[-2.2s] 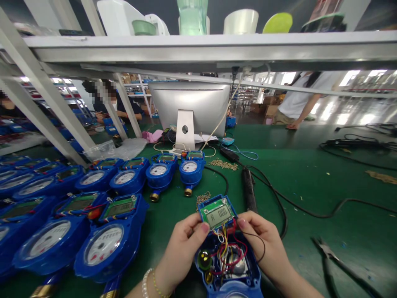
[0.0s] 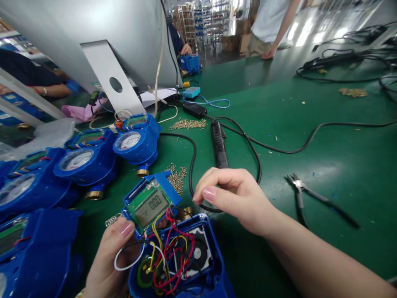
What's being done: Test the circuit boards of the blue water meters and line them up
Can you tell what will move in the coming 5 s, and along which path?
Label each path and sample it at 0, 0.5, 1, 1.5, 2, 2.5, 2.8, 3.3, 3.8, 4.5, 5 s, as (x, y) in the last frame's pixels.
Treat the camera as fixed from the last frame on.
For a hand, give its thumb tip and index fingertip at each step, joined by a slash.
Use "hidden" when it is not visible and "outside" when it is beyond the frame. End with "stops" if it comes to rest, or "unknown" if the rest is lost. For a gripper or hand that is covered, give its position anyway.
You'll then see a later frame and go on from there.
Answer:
LCD circuit board in blue holder: (150, 204) (145, 211) (109, 231) (72, 253) (85, 243) (90, 242) (89, 239) (93, 234) (98, 234) (103, 233) (107, 231)
dark-handled cutting pliers: (308, 195) (308, 195) (308, 195) (308, 195) (308, 195) (300, 201) (194, 261) (164, 268) (160, 279) (164, 279) (171, 277)
left hand: (143, 218)/(143, 214) (137, 232)/(154, 195) (130, 252)/(147, 228) (83, 287)/(132, 210) (107, 265)/(127, 238) (101, 275)/(127, 225) (108, 260)/(127, 230) (113, 253)/(131, 228) (124, 248)/(132, 228) (125, 239)/(136, 232) (121, 234)/(138, 224)
right hand: (200, 192)/(196, 203) (194, 193)/(195, 205) (151, 275)/(148, 275) (147, 289)/(142, 280) (275, 217)/(298, 180) (290, 210)/(294, 187) (200, 278)/(196, 232) (176, 284)/(168, 244) (165, 294)/(167, 245) (164, 285)/(168, 239) (173, 280)/(170, 242)

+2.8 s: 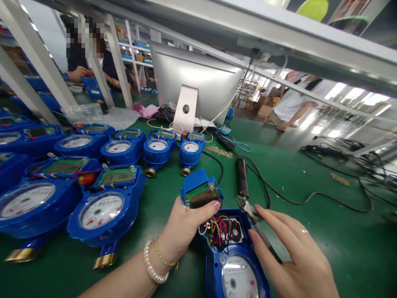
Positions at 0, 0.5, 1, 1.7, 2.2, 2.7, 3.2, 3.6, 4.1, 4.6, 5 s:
dark-handled cutting pliers: (256, 222) (241, 219) (241, 222) (242, 223) (245, 224) (244, 223) (243, 221) (244, 221) (247, 224) stops
left hand: (221, 203)/(219, 196) (220, 201)/(221, 196) (220, 203)/(218, 197) (217, 200)/(217, 201) (215, 197)/(217, 197) (215, 196)/(218, 190) (215, 197)/(219, 194) (216, 198)/(220, 193) (217, 198)/(222, 193) stops
right hand: (255, 233)/(258, 209) (242, 231)/(246, 207) (241, 231)/(244, 209) (241, 227)/(241, 208) (245, 226)/(240, 210) (244, 227)/(241, 208) (244, 225)/(242, 208) (244, 226)/(240, 211) (248, 228)/(246, 212) stops

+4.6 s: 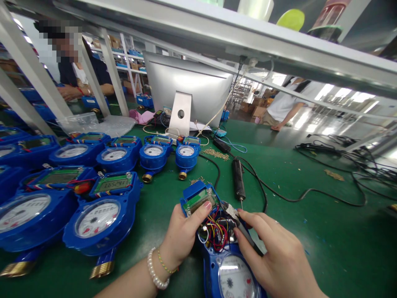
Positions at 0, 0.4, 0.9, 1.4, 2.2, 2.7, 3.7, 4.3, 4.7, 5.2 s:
LCD circuit board in blue holder: (198, 199) (198, 199) (200, 199) (200, 200) (204, 213) (205, 208) (197, 201) (199, 208) (201, 212) (203, 207)
dark-handled cutting pliers: (242, 224) (242, 224) (242, 225) (242, 223) (248, 239) (297, 244) (290, 233) stops
left hand: (213, 202)/(218, 199) (213, 202)/(218, 200) (213, 201)/(219, 201) (213, 203)/(218, 198) (215, 218)/(224, 218) (213, 210)/(221, 211) (205, 201)/(204, 194) unknown
right hand: (243, 228)/(239, 214) (242, 228)/(240, 211) (244, 233)/(240, 216) (241, 231)/(240, 212) (257, 246)/(242, 241) (300, 246)/(292, 233) (239, 197)/(236, 206) (233, 221)/(227, 224) (231, 223)/(226, 222) (236, 225)/(235, 222)

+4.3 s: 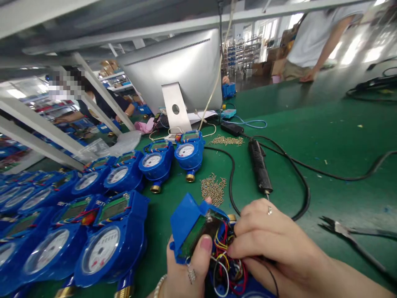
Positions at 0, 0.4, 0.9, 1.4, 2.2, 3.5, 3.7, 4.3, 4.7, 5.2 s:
LCD circuit board in blue holder: (197, 228) (200, 234) (199, 228) (208, 236) (205, 236) (192, 228) (190, 227) (196, 234) (197, 240) (200, 249)
right hand: (244, 248)/(231, 260) (241, 250)/(230, 254) (247, 258)/(242, 256) (248, 253)/(235, 254) (256, 236)/(250, 238) (267, 218)/(248, 230) (281, 230)/(268, 229) (245, 232)/(246, 234) (246, 230)/(244, 232) (250, 228)/(246, 232)

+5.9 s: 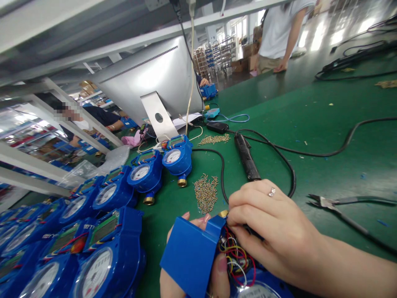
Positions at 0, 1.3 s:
LCD circuit board in blue holder: (191, 254) (190, 242)
left hand: (210, 246)/(211, 230) (199, 247)/(189, 233)

